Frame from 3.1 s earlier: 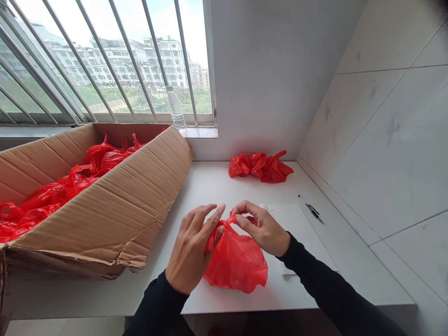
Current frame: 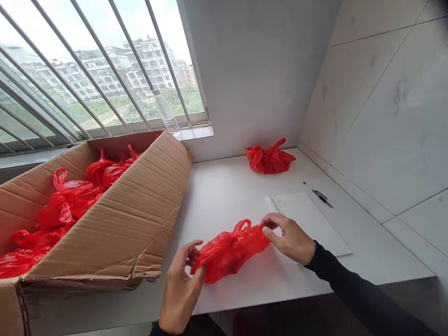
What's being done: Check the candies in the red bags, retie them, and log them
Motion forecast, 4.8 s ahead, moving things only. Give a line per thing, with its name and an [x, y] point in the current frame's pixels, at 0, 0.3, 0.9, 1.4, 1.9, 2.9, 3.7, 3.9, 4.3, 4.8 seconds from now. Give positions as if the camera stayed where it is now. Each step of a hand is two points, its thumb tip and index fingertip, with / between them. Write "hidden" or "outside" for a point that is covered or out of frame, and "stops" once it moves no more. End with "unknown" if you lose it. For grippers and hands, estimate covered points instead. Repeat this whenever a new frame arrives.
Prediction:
red plastic candy bag: [230, 250] [234, 251] [230, 259] [216, 265] [220, 263] [225, 275] [227, 271] [221, 270] [216, 270] [209, 271]
left hand: [208, 256]/[205, 242] [205, 253]/[207, 245] [185, 259]/[184, 251] [200, 280]/[188, 270] [210, 286]/[197, 282] [187, 298]/[184, 274] [196, 286]/[180, 260] [192, 281]/[172, 254] [186, 279]/[170, 253] [183, 282]/[161, 255]
right hand: [264, 228]/[259, 227] [260, 230]/[258, 234] [276, 224]/[275, 221] [244, 269]/[244, 270] [248, 249]/[237, 249] [243, 269]/[239, 263] [264, 262]/[258, 262] [251, 265]/[242, 258] [217, 260]/[219, 256] [218, 263]/[221, 260]

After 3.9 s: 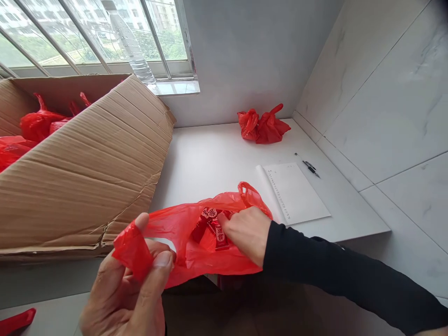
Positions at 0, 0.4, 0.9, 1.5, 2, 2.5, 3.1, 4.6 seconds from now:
red plastic candy bag: [203, 238] [197, 238] [189, 239] [196, 242] [201, 242] [207, 238] [204, 241] [210, 237]
left hand: [166, 253]/[137, 224] [157, 251]/[132, 223] [152, 254]/[119, 225] [152, 256]/[123, 227] [169, 256]/[144, 228] [166, 252]/[140, 222] [168, 253]/[139, 222] [174, 251]/[150, 222]
right hand: [235, 232]/[226, 225] [200, 228]/[202, 225] [200, 231]/[204, 228] [228, 236]/[222, 229] [204, 238]/[206, 229] [218, 221]/[214, 212] [205, 227]/[201, 226] [240, 232]/[234, 222]

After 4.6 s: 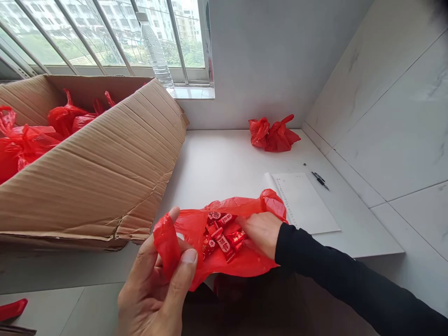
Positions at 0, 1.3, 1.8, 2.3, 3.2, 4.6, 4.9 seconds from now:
red plastic candy bag: [221, 238] [221, 236] [225, 233] [230, 231] [237, 232] [228, 235] [242, 244]
dark red candy packet with gold lettering: hidden hidden hidden [234, 214] [221, 209] hidden hidden

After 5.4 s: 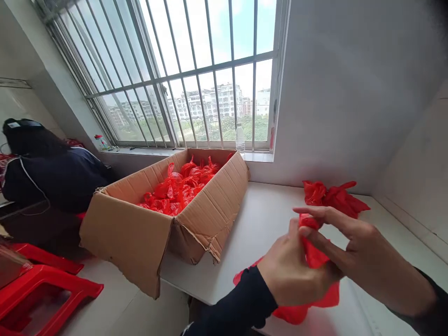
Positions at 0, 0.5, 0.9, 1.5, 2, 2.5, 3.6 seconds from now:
red plastic candy bag: [301, 280] [297, 264] [310, 262] [308, 259] [298, 251] [287, 259] [289, 269]
left hand: [332, 259]/[314, 238] [295, 211]/[293, 225] [308, 221]/[294, 236] [302, 213]/[294, 229] [294, 209]/[299, 219] [292, 241]/[294, 225] [261, 262]/[266, 244]
right hand: [310, 229]/[299, 212] [302, 221]/[298, 221] [306, 216]/[304, 219] [309, 219]/[307, 222] [311, 232]/[309, 231] [297, 247]/[286, 216] [317, 243]/[313, 240]

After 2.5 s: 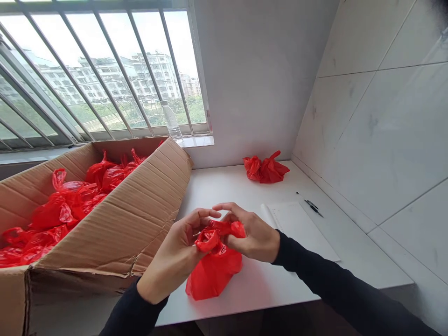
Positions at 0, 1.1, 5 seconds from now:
red plastic candy bag: [216, 261] [228, 262] hidden
red plastic candy bag: [253, 168] [253, 168] [226, 192]
left hand: [220, 239]/[221, 219] [200, 269]/[204, 246] unknown
right hand: [228, 241]/[214, 212] [250, 224]/[249, 222] [242, 221]/[240, 217]

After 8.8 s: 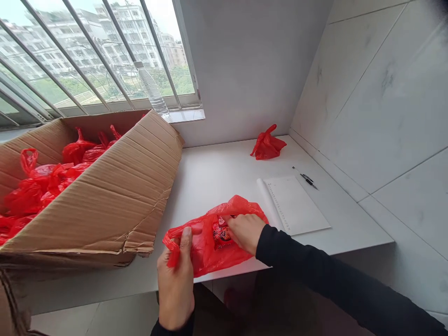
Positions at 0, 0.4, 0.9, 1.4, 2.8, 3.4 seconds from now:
left hand: [194, 232]/[195, 229] [189, 232]/[190, 228] [189, 233]/[188, 229] [186, 231]/[186, 231] [188, 232]/[191, 244] [188, 232]/[192, 239]
right hand: [232, 231]/[227, 223] [231, 223]/[232, 222] [225, 221]/[229, 222] [220, 209]/[228, 220] [232, 208]/[229, 207] [225, 209]/[226, 211]

